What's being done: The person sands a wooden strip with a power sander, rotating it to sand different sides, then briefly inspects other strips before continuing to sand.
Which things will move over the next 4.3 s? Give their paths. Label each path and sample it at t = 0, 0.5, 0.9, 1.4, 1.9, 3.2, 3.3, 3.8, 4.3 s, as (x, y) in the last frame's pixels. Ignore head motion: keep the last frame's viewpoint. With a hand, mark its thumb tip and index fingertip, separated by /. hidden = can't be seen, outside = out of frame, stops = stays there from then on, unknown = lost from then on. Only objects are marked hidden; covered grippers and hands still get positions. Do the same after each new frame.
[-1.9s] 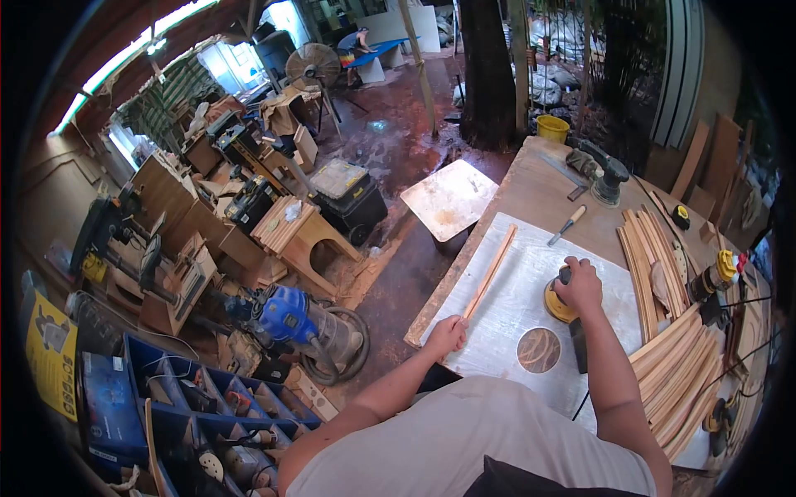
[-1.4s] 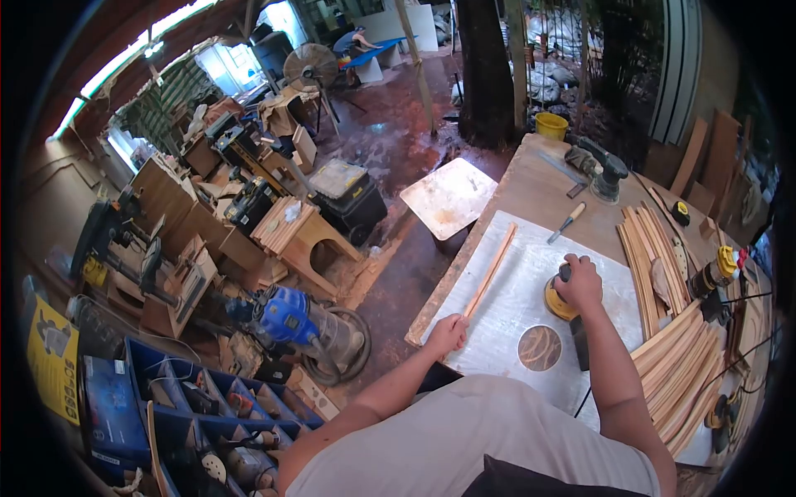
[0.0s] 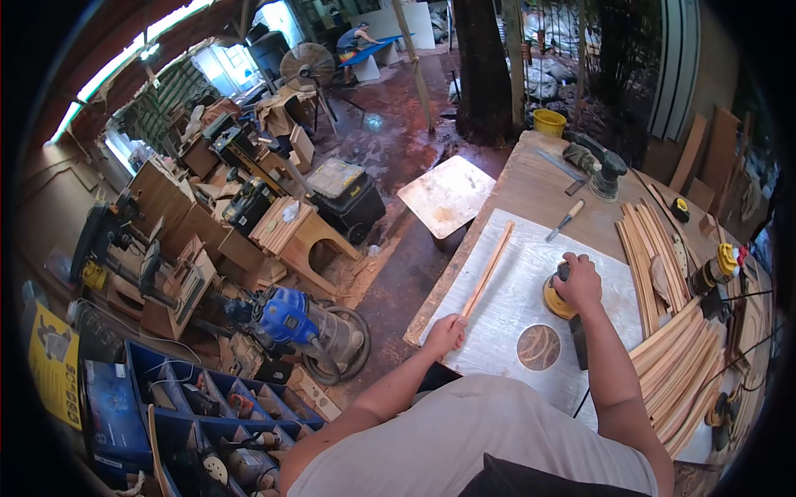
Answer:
thin wooden strip: (488, 271) (489, 275) (493, 295) (479, 299) (461, 290) (473, 286) (470, 287) (478, 286) (481, 285)
yellow and black orbital sander: (562, 294) (564, 293) (564, 292) (564, 291) (470, 287) (459, 288) (469, 281) (468, 282) (463, 289)
left hand: (461, 318)/(466, 325) (462, 317)/(465, 324) (463, 329)/(460, 335) (438, 329)/(436, 337) (431, 301)/(423, 310) (441, 310)/(433, 303) (440, 311)/(433, 306) (446, 311)/(439, 305) (449, 311)/(442, 307)
right hand: (557, 276)/(567, 255) (558, 279)/(569, 254) (558, 278)/(570, 254) (560, 279)/(567, 253) (469, 279)/(477, 255) (462, 279)/(464, 255) (466, 276)/(468, 252) (467, 277)/(471, 251) (461, 284)/(465, 258)

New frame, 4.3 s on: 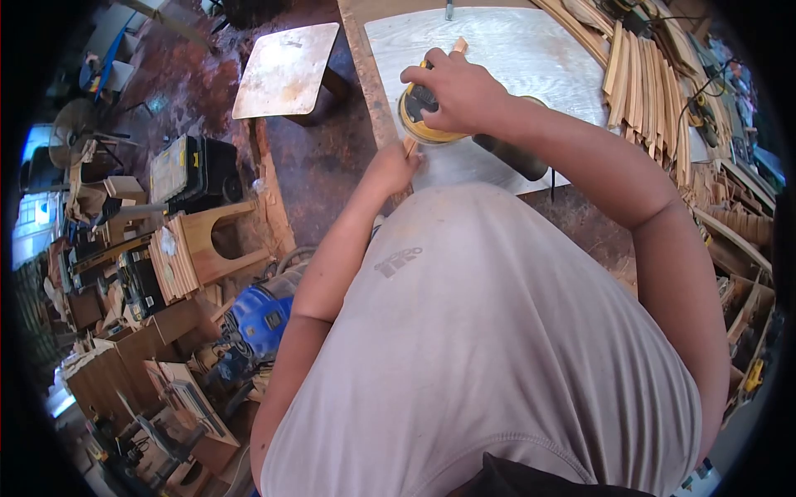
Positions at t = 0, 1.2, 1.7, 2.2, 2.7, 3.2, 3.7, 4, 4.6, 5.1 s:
thin wooden strip: (429, 99) (429, 101) (426, 106) (407, 124) (417, 111) (389, 126) (403, 109) (410, 114) (413, 118) (432, 93)
yellow and black orbital sander: (435, 111) (442, 93) (453, 64) (432, 83) (402, 129) (386, 111) (381, 129) (383, 121) (412, 101) (438, 95)
left hand: (422, 152)/(404, 156) (421, 150)/(405, 157) (414, 162)/(402, 163) (380, 165)/(382, 178) (401, 173)/(389, 171) (381, 169)/(370, 173) (384, 163)/(375, 162) (391, 171)/(382, 168) (398, 170)/(386, 168) (421, 151)/(408, 156)
right hand: (429, 107)/(408, 75) (435, 87)/(416, 57) (443, 54)/(441, 25) (427, 80)/(413, 49) (392, 121)/(371, 91) (385, 111)/(378, 74) (381, 121)/(365, 86) (383, 112)/(367, 77) (404, 96)/(391, 60) (433, 88)/(416, 55)

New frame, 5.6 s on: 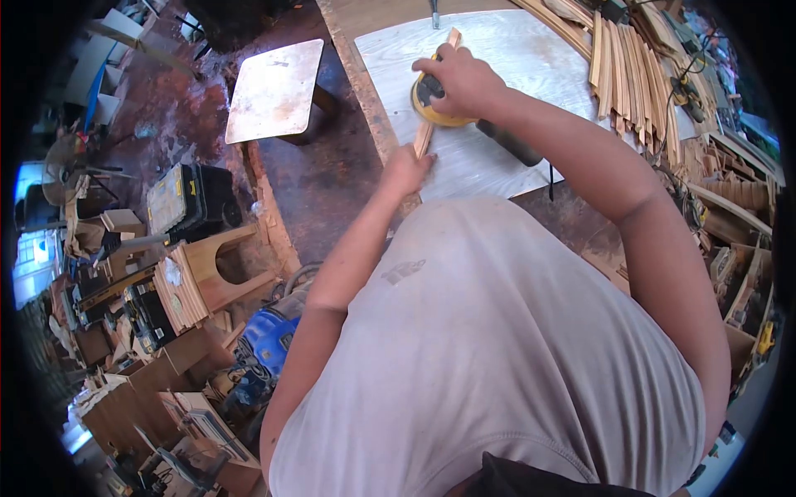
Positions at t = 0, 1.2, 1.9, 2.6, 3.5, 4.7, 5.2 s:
yellow and black orbital sander: (445, 97) (446, 91) (436, 111) (454, 82) (462, 74) (450, 89) (446, 106)
right hand: (439, 96)/(418, 64) (441, 88)/(423, 57) (427, 103)/(409, 73) (444, 70)/(430, 42) (449, 62)/(438, 31) (443, 80)/(426, 50) (441, 100)/(422, 68)

